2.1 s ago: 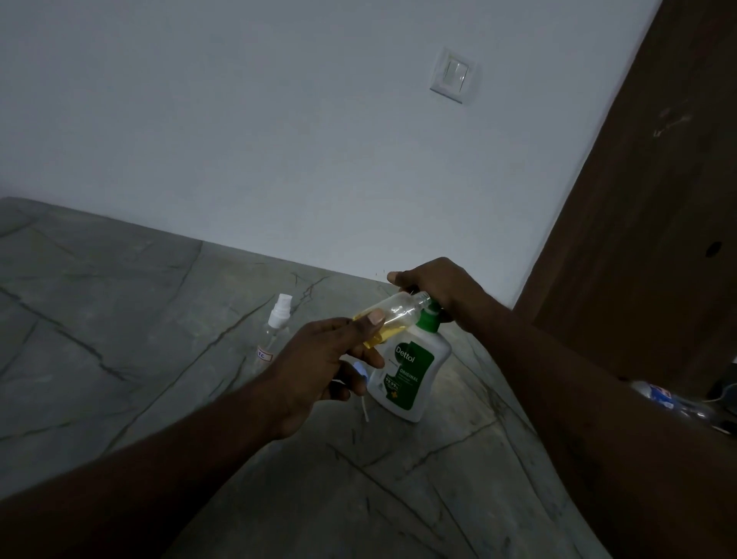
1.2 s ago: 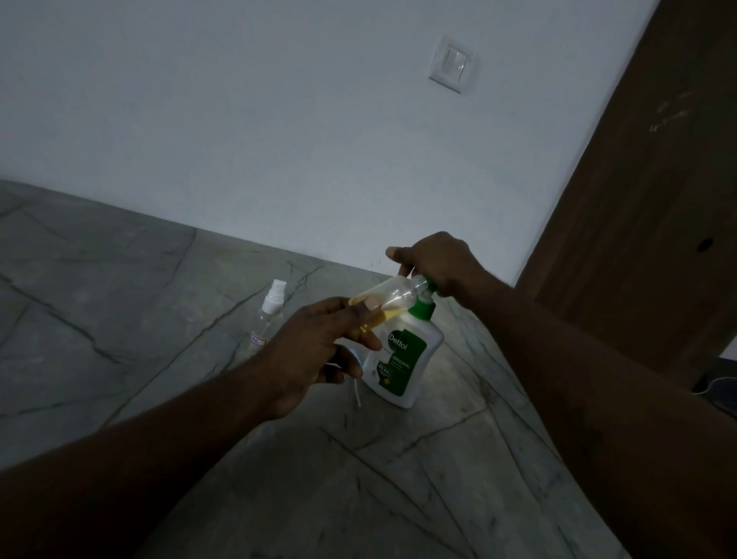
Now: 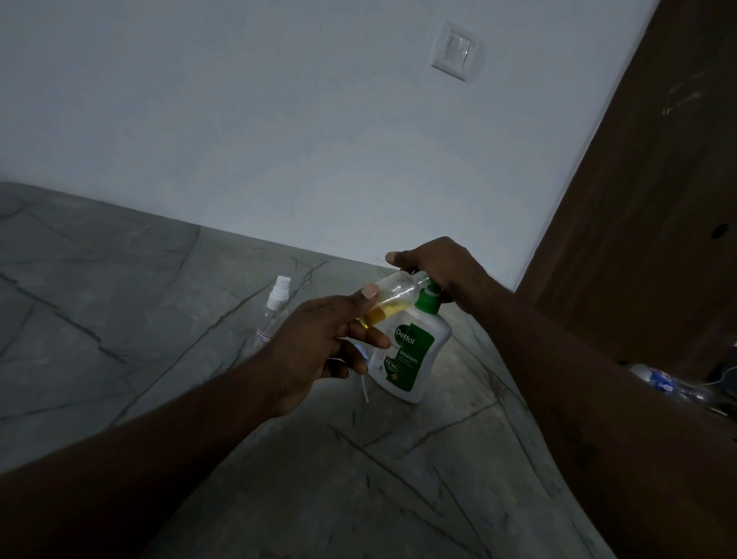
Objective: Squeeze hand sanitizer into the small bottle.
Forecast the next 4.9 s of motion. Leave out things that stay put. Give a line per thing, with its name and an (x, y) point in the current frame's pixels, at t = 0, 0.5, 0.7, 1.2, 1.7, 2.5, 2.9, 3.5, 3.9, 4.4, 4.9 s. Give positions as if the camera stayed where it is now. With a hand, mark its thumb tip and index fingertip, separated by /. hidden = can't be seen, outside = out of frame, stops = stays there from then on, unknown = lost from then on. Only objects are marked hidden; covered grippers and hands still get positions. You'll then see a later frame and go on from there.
right hand: (387, 256)/(404, 274) (388, 252)/(406, 272) (391, 255)/(408, 275) (389, 256)/(409, 273) (394, 252)/(411, 272) (393, 253)/(407, 276) (407, 213)/(410, 263) (433, 200)/(410, 262) (407, 212)/(413, 256) (396, 252)/(409, 275) (403, 204)/(413, 252)

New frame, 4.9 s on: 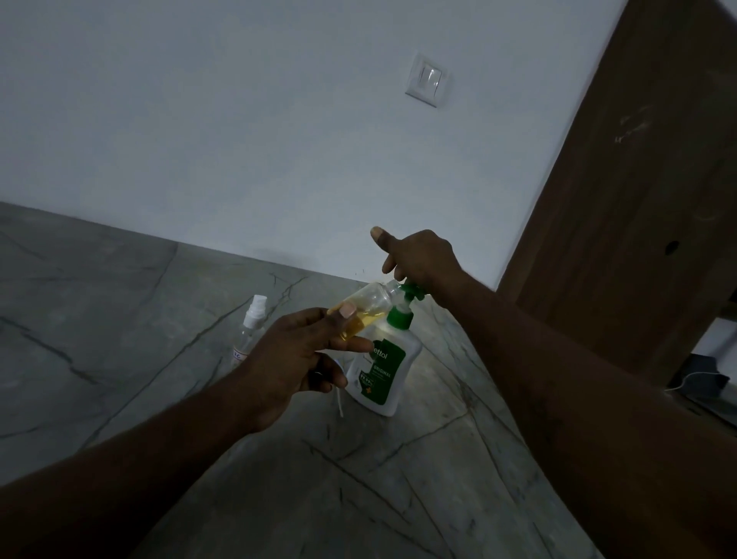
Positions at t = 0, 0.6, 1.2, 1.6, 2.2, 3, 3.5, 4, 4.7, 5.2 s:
left hand: (349, 305)/(360, 321) (347, 309)/(356, 324) (346, 304)/(359, 319) (347, 307)/(358, 321) (348, 305)/(359, 321) (346, 305)/(357, 319) (348, 312)/(358, 327) (356, 317)/(364, 323) stops
right hand: (375, 225)/(386, 270) (365, 269)/(382, 291) (372, 240)/(384, 274) (371, 261)/(383, 283) (376, 256)/(385, 279) (372, 260)/(386, 283) (371, 271)/(384, 289) (370, 239)/(383, 271) (370, 256)/(382, 283) (366, 271)/(379, 293)

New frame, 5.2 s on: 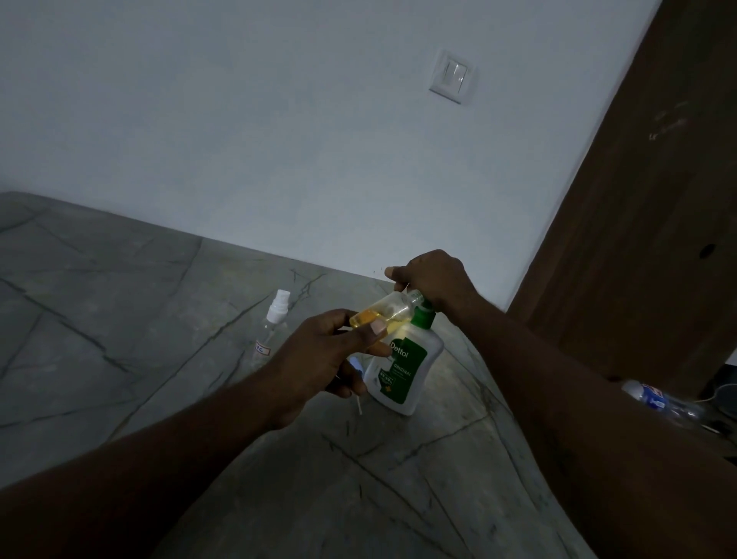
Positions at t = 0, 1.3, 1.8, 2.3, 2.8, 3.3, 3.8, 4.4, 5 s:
right hand: (388, 269)/(400, 292) (393, 260)/(404, 286) (391, 260)/(404, 286) (388, 270)/(402, 292) (389, 267)/(403, 288) (394, 259)/(403, 284) (388, 270)/(400, 292) (389, 263)/(402, 291) (413, 215)/(410, 268)

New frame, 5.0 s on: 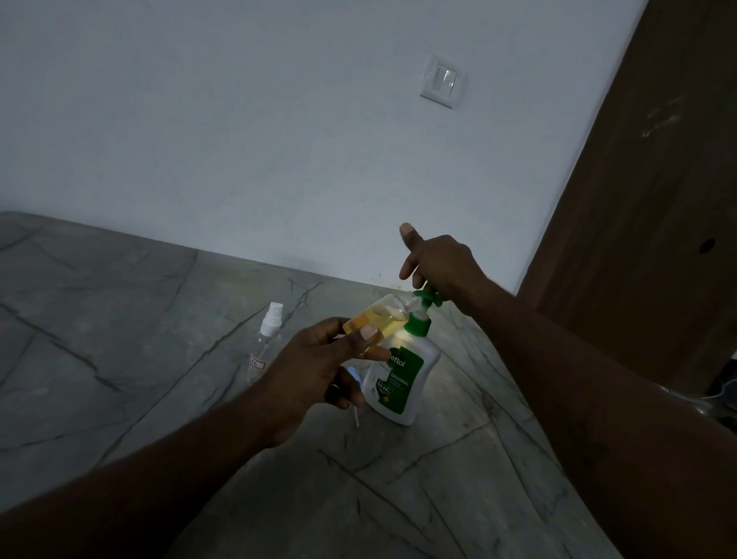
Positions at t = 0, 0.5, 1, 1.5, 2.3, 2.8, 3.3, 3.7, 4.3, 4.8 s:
left hand: (372, 328)/(379, 334) (371, 330)/(379, 336) (370, 327)/(379, 333) (385, 346)/(380, 334) (373, 333)/(371, 318) stops
right hand: (405, 223)/(404, 276) (385, 268)/(397, 297) (385, 261)/(398, 289) (384, 269)/(396, 298) (387, 265)/(398, 291) (384, 271)/(397, 295) (381, 276)/(398, 294) stops

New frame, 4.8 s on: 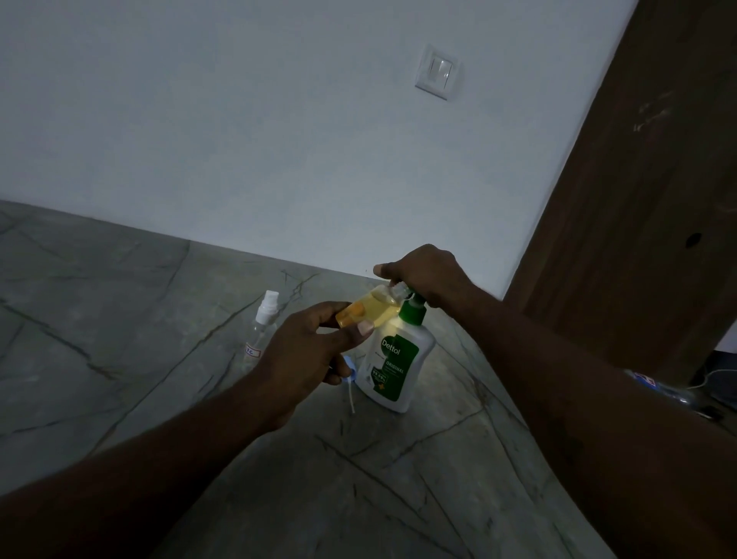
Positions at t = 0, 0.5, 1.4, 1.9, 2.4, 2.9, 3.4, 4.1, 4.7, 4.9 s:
left hand: (366, 319)/(365, 307) (367, 318)/(367, 304) (366, 318)/(366, 305) (367, 319)/(367, 306) (370, 319)/(370, 308) (372, 322)/(371, 313) (371, 323)/(368, 317) (369, 324)/(372, 324) stops

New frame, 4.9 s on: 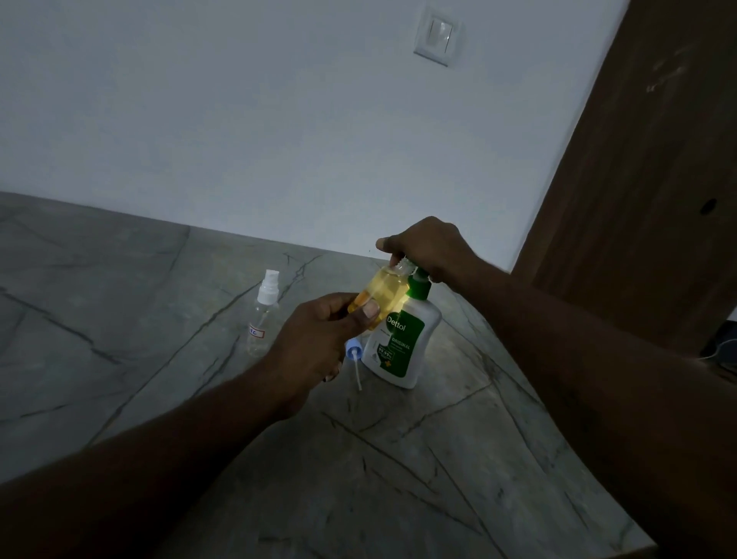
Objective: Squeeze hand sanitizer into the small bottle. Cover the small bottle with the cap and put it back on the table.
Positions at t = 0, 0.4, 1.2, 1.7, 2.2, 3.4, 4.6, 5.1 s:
small clear plastic bottle: (381, 295) (381, 294) (382, 293) (382, 294) (378, 295) (381, 292) (343, 343) (335, 350)
left hand: (370, 301)/(374, 302) (370, 301)/(375, 300) (371, 298)/(378, 298) (371, 298)/(378, 298) (368, 299)/(376, 299) (370, 299)/(378, 301) (352, 369)/(341, 339) (344, 376)/(331, 344)
right hand: (376, 240)/(396, 256) (377, 239)/(395, 258) (386, 230)/(397, 256) (380, 234)/(396, 259) (381, 237)/(394, 260) (427, 189)/(435, 237) (359, 354)/(360, 339) (350, 376)/(343, 349)

